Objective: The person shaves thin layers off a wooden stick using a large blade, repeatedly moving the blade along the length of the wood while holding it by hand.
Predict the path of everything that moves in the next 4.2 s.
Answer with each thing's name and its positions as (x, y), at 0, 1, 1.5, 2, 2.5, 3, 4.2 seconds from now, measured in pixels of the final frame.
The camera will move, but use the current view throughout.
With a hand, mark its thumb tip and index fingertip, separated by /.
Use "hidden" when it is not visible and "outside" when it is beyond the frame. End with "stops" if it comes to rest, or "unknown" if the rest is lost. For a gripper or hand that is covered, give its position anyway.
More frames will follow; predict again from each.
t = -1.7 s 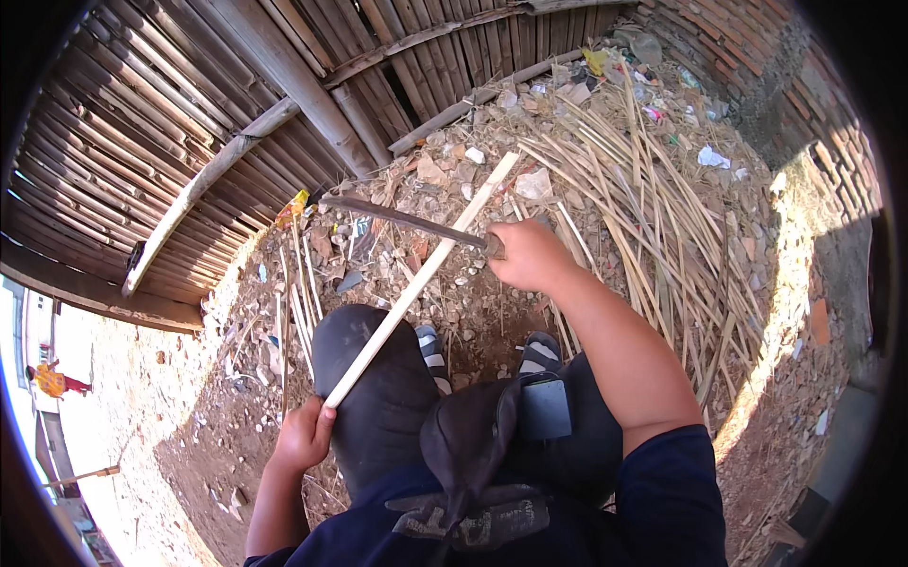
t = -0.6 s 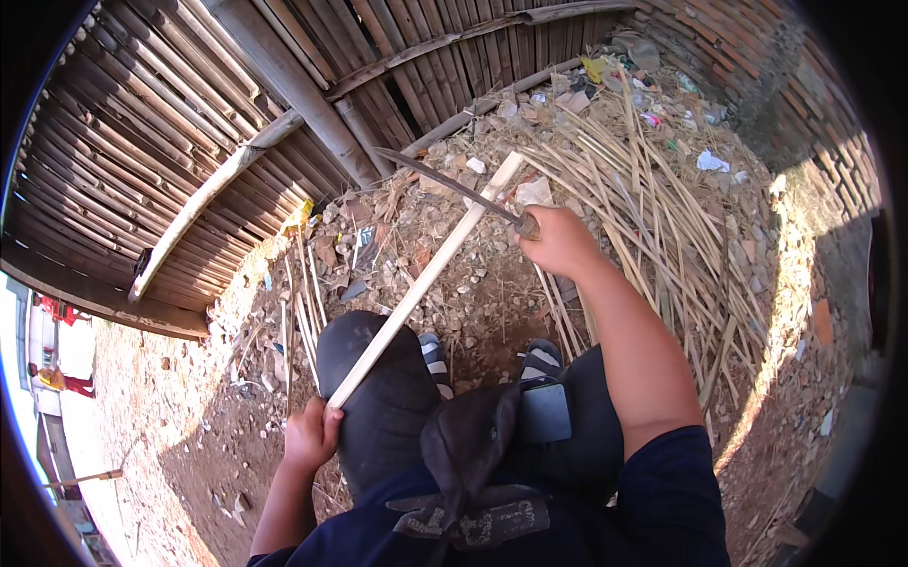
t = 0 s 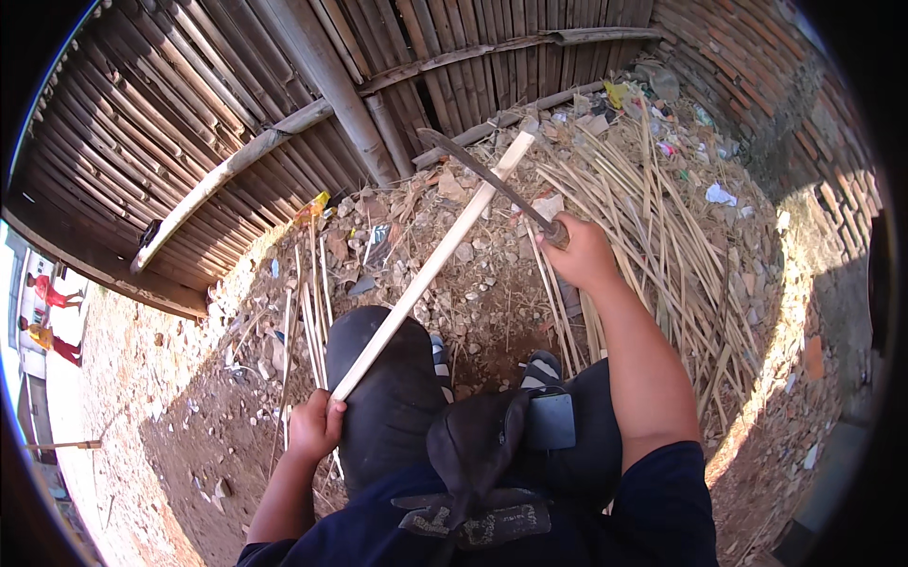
machete: (495, 180) (713, 242) (647, 364) (645, 367) (644, 370) (675, 343) (634, 304)
wide pale bamboo strip: (433, 265) (295, 380) (289, 375) hidden hidden hidden hidden
long thin bamboo strip: hidden hidden hidden hidden (632, 376) (650, 386) (565, 328)
left hand: (343, 402)/(329, 407) (308, 440)/(300, 446) (324, 454)/(322, 447) (332, 451)/(329, 451) (337, 451)/(335, 452) (337, 451)/(336, 452) (449, 285)/(453, 245)
right hand: (539, 242)/(550, 227) (691, 300)/(701, 304) (629, 395)/(638, 399) (604, 407)/(613, 407) (625, 410)/(635, 405) (655, 375)/(664, 378) (658, 392)/(665, 375)

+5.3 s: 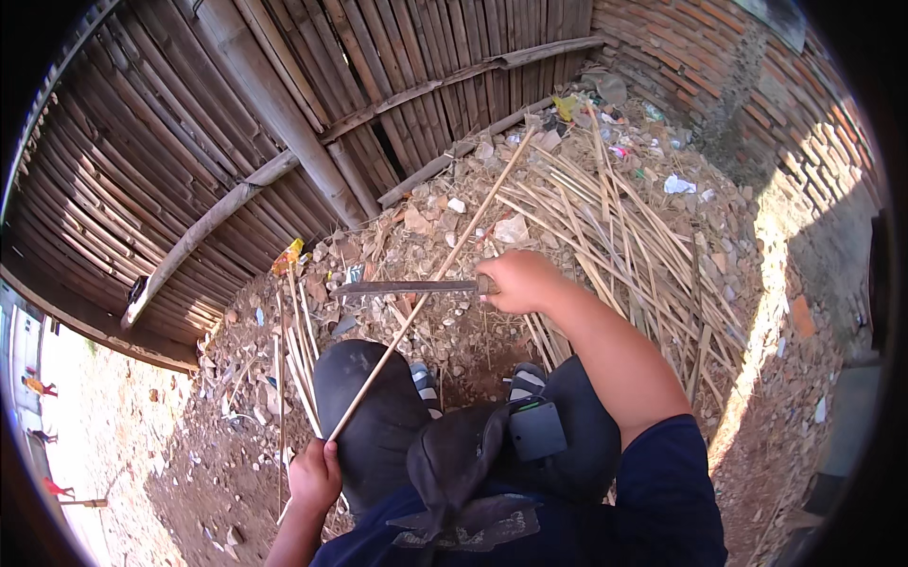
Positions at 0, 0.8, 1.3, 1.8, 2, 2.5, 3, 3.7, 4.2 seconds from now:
machete: (418, 286) (432, 242) (435, 252) (418, 258) (441, 248) (455, 239) (445, 248) (422, 277) (419, 284)
long thin bamboo strip: (410, 320) (410, 327) (405, 339) (406, 324) (410, 323) (407, 330) (405, 341) (415, 328) (409, 332)
left hand: (330, 445)/(325, 459) (330, 443)/(320, 454) (322, 431)/(314, 446) (323, 432)/(317, 447) (322, 432)/(317, 447) (320, 426)/(313, 440) (319, 443)/(313, 459) stops
right hand: (491, 302)/(485, 284) (497, 289)/(495, 275) (495, 290)/(491, 275) (493, 295)/(490, 280) (500, 290)/(495, 274) (515, 279)/(510, 267) (509, 284)/(504, 273) (507, 283)/(500, 265) (506, 291)/(504, 274)

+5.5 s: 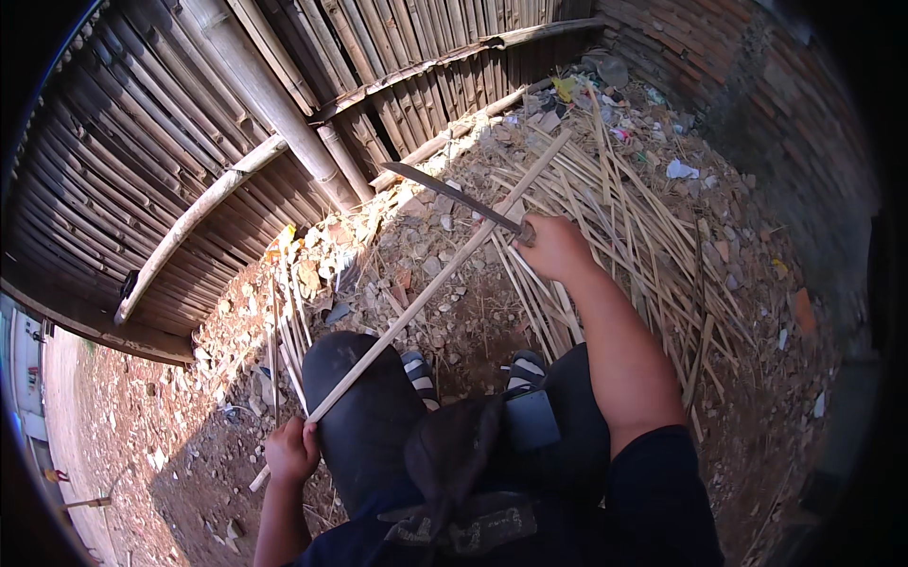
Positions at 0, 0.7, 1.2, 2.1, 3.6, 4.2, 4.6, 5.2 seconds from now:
machete: (461, 198) (432, 247) (530, 152) (439, 226) (467, 184) (448, 206) (432, 236) (444, 217)
long thin bamboo strip: (413, 309) (408, 292) (427, 295) (420, 297) (412, 297) (407, 292) (406, 298) (395, 312)
right hand: (524, 248)/(528, 233) (517, 261)/(512, 230) (548, 220)/(564, 207) (513, 261)/(513, 241) (520, 245)/(518, 227) (511, 254)/(513, 235) (511, 266)/(510, 248) (498, 265)/(498, 250)

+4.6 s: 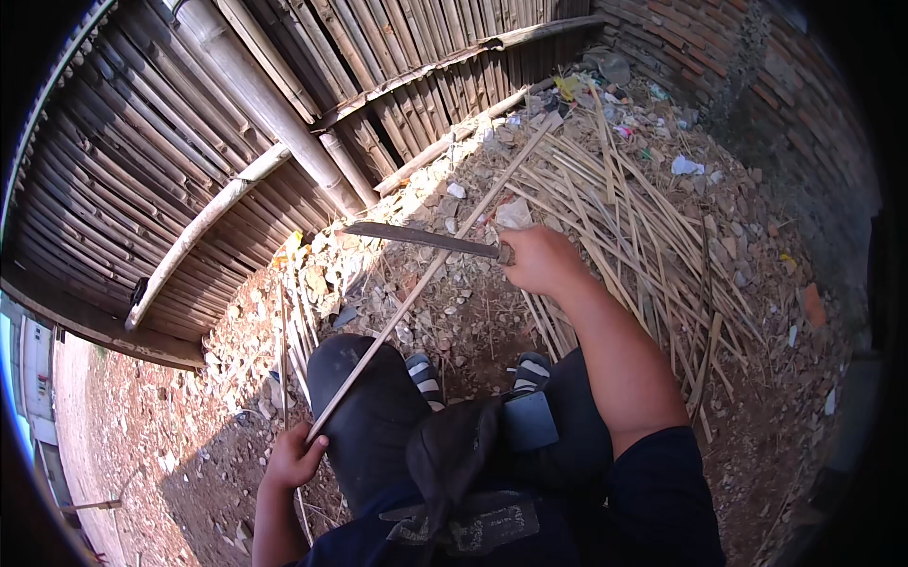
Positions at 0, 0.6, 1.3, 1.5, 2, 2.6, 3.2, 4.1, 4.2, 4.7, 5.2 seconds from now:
machete: (430, 240) (442, 220) (431, 223) (407, 251) (408, 268) (402, 254) (384, 297) (391, 295) (424, 224) (444, 210) (443, 214)
long thin bamboo strip: (407, 302) (397, 316) (402, 311) (398, 319) (410, 320) (402, 305) (398, 312) (410, 314) (408, 307) (398, 318) (397, 323)
right hand: (510, 267)/(508, 250) (498, 267)/(497, 252) (493, 272)/(494, 256) (487, 278)/(482, 260) (487, 284)/(489, 267) (474, 287)/(475, 272) (471, 298)/(468, 286) (469, 298)/(470, 274) (476, 278)/(477, 258) (496, 261)/(498, 244) (497, 265)/(498, 250)

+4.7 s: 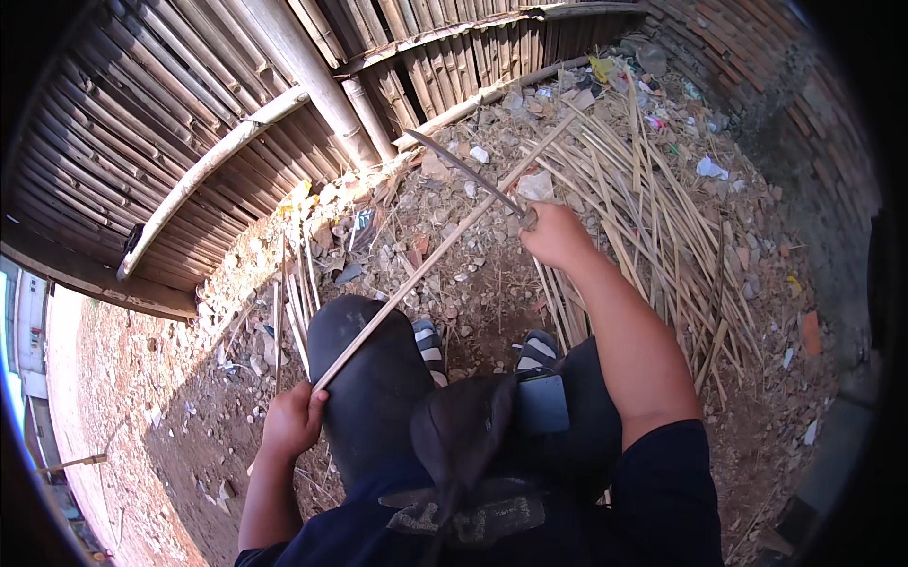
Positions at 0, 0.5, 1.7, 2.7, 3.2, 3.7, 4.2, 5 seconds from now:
machete: (471, 174) (469, 178) (447, 187) (419, 223) (483, 168) (483, 150) (526, 138) (427, 245)
long thin bamboo strip: (410, 283) (409, 289) (412, 269) (411, 268) (413, 283) (419, 269) (431, 279) (400, 307)
right hand: (521, 235)/(523, 217) (521, 238)/(522, 222) (508, 248)/(508, 234) (502, 258)/(502, 244) (521, 243)/(520, 228) (512, 232)/(522, 222) (506, 216)/(505, 215) (510, 267)/(507, 252)

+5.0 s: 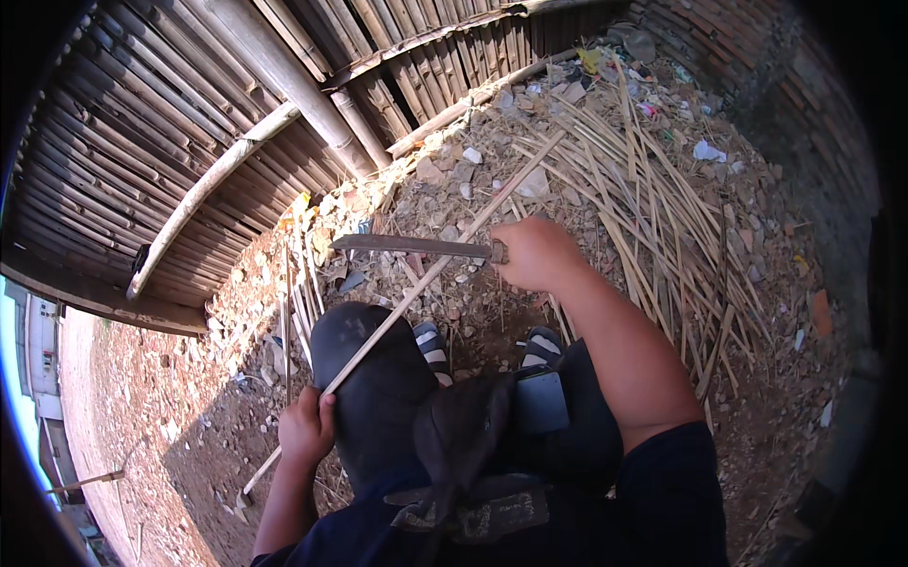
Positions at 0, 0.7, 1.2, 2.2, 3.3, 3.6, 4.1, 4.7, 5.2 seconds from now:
machete: (421, 247) (408, 255) (440, 199) (472, 193) (402, 246) (426, 211) (411, 242) (447, 202) (395, 243)
right hand: (505, 264)/(502, 249) (501, 263)/(502, 250) (511, 244)/(511, 231) (507, 244)/(508, 234) (493, 265)/(496, 248) (500, 258)/(503, 244) (500, 262)/(497, 252) (512, 250)/(509, 238) (492, 262)/(491, 249)

